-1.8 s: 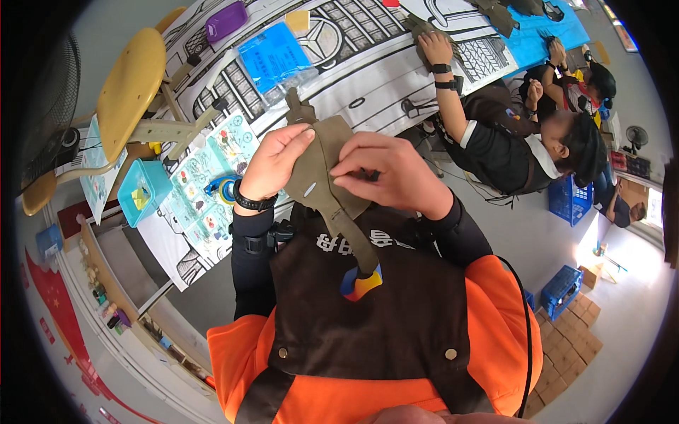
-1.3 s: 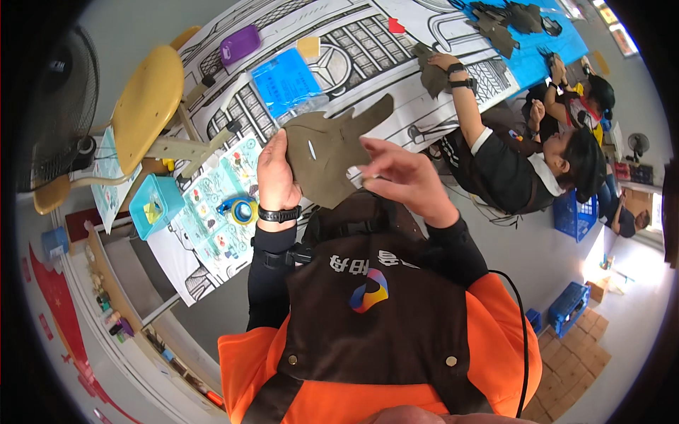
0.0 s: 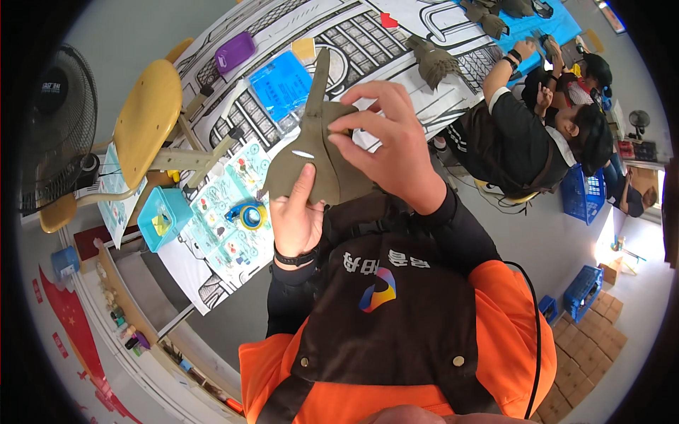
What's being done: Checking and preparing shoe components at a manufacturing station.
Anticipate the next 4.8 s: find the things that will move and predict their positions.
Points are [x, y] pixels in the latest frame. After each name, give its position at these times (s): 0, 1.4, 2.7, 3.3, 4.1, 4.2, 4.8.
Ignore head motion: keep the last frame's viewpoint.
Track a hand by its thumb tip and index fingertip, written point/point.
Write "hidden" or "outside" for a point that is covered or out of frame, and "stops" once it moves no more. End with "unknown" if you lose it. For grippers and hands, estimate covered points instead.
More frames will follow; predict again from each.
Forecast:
olive shoe upper piece: [319, 155] [312, 131] [299, 135] stops
left hand: [302, 171]/[299, 151] [297, 155]/[308, 144] [290, 153]/[297, 148] [292, 153]/[297, 148] [293, 155]/[300, 149] stops
right hand: [345, 139]/[342, 130] [324, 150]/[323, 141] [315, 153]/[315, 143] [317, 157]/[316, 148] [318, 168]/[315, 161] [318, 171]/[315, 163] [321, 175]/[316, 168]

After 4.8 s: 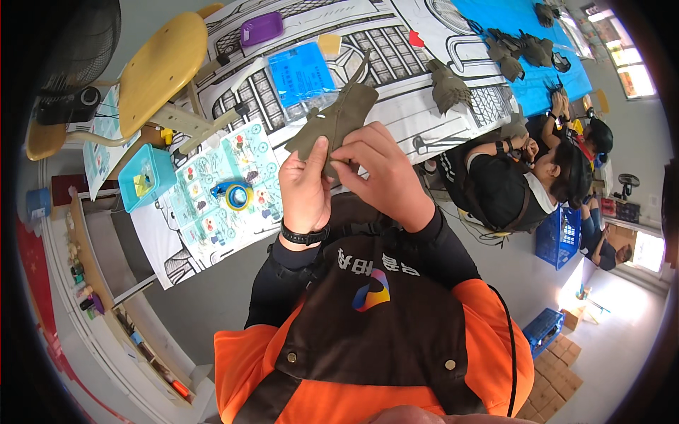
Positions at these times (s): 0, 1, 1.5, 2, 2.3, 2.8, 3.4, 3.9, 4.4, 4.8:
olive shoe upper piece: [335, 123] [329, 119] [334, 121] [339, 116] [339, 123] [338, 125] [362, 132] [411, 100] [455, 75] [430, 68]
left hand: [321, 143]/[328, 139] [316, 136]/[324, 129] [319, 143]/[329, 131] [320, 142]/[330, 132] [321, 144]/[335, 133] [321, 147]/[328, 134] [334, 143]/[344, 130] [399, 85]/[399, 90] [464, 81]/[468, 88] [447, 78]/[423, 80]
right hand: [346, 163]/[346, 154] [342, 164]/[342, 154] [345, 158]/[349, 150] [349, 156]/[353, 147] [339, 174]/[343, 168] [354, 139]/[359, 130] [392, 116]/[400, 108] [463, 190]/[466, 187] [478, 218]/[482, 216] [472, 212]/[475, 210]

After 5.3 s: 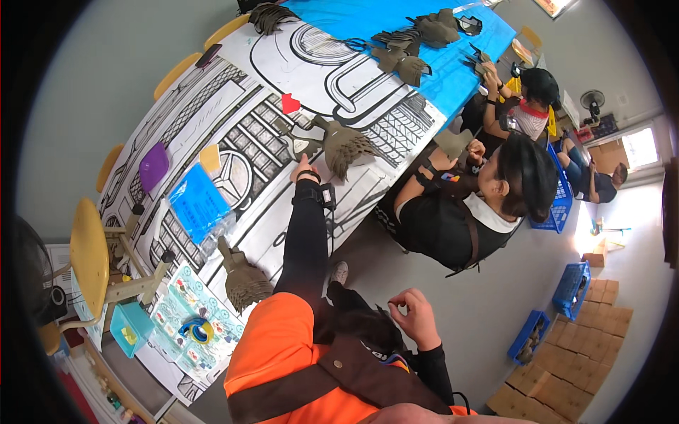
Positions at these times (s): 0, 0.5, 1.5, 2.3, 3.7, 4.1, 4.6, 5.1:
olive shoe upper piece: [301, 143] [325, 117] [325, 155] stops
olive shoe upper piece: [244, 280] [244, 280] [244, 280] [240, 283] [204, 334] [205, 380] [202, 395] [206, 396]
left hand: [302, 153]/[302, 165] [320, 123]/[318, 119] [252, 287]/[243, 282] [238, 290]/[230, 271] [191, 328]/[193, 328] [191, 352]/[191, 347] [184, 362]/[185, 362] [191, 367]/[192, 366]
right hand: [395, 306]/[398, 303] [397, 298]/[400, 295] [318, 292]/[320, 288] [280, 323]/[282, 319] [224, 351]/[223, 342] [200, 365]/[190, 364] [199, 381]/[189, 380] [201, 381]/[191, 379]

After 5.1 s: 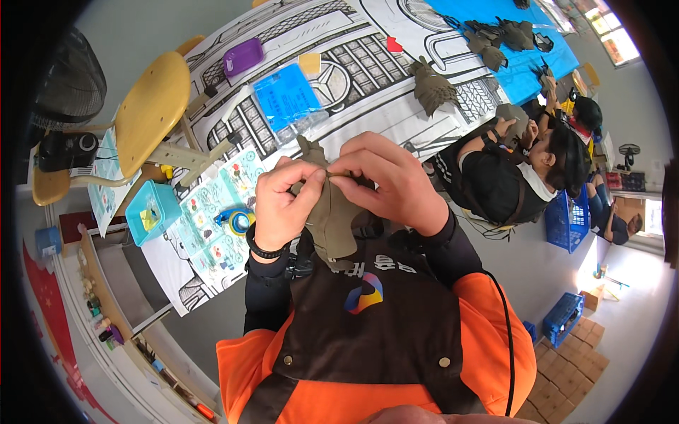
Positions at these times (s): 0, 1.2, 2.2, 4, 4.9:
olive shoe upper piece: [331, 212] [330, 213] [325, 190] [332, 152] [312, 151]
left hand: [321, 176]/[321, 177] [319, 175]/[321, 173] [306, 155]/[313, 161] [296, 149]/[320, 140] [305, 161]/[300, 141]
right hand: [345, 182]/[345, 169] [344, 183]/[344, 172] [345, 222]/[347, 215] [399, 129]/[403, 119] [337, 142]/[338, 134]

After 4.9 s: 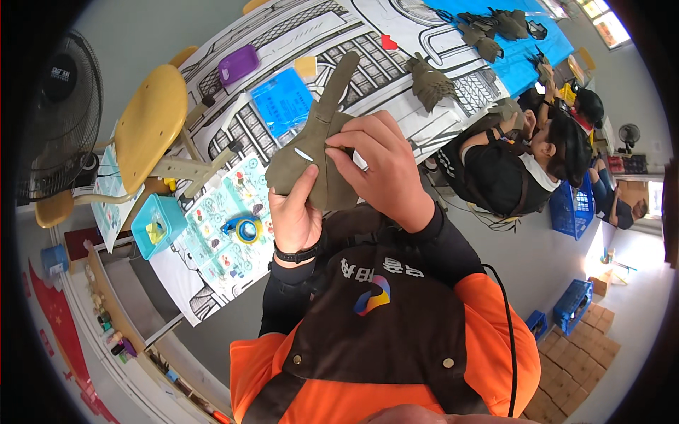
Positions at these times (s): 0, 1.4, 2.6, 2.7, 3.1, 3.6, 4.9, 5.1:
olive shoe upper piece: [316, 159] [316, 162] [308, 151] [310, 151] [316, 130] [373, 91] [430, 83] [430, 83]
left hand: [309, 170]/[303, 149] [311, 170]/[307, 155] [283, 153]/[291, 141] [287, 152]/[295, 140] [308, 134]/[315, 126] [364, 90]/[366, 90] [428, 89]/[421, 71] [342, 167]/[319, 141]
right hand: [341, 149]/[341, 141] [339, 165]/[341, 157] [336, 194]/[334, 189] [339, 181]/[337, 175] [367, 197]/[371, 191] [463, 183]/[467, 181] [476, 187]/[478, 185] [460, 177]/[463, 177]

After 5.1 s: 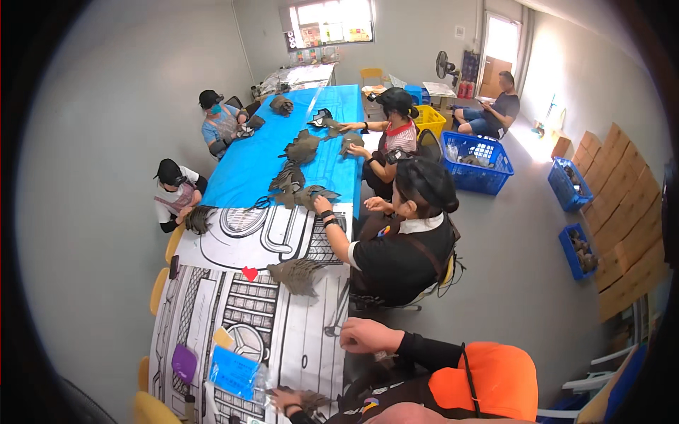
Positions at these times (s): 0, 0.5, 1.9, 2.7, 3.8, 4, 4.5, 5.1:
olive shoe upper piece: [304, 400] [301, 405] outside outside outside outside stops
left hand: [303, 388]/[275, 385] [306, 404]/[286, 402] outside outside outside outside outside outside
right hand: [349, 347]/[350, 345] [326, 378]/[327, 377] [297, 402]/[295, 401] outside outside outside outside outside

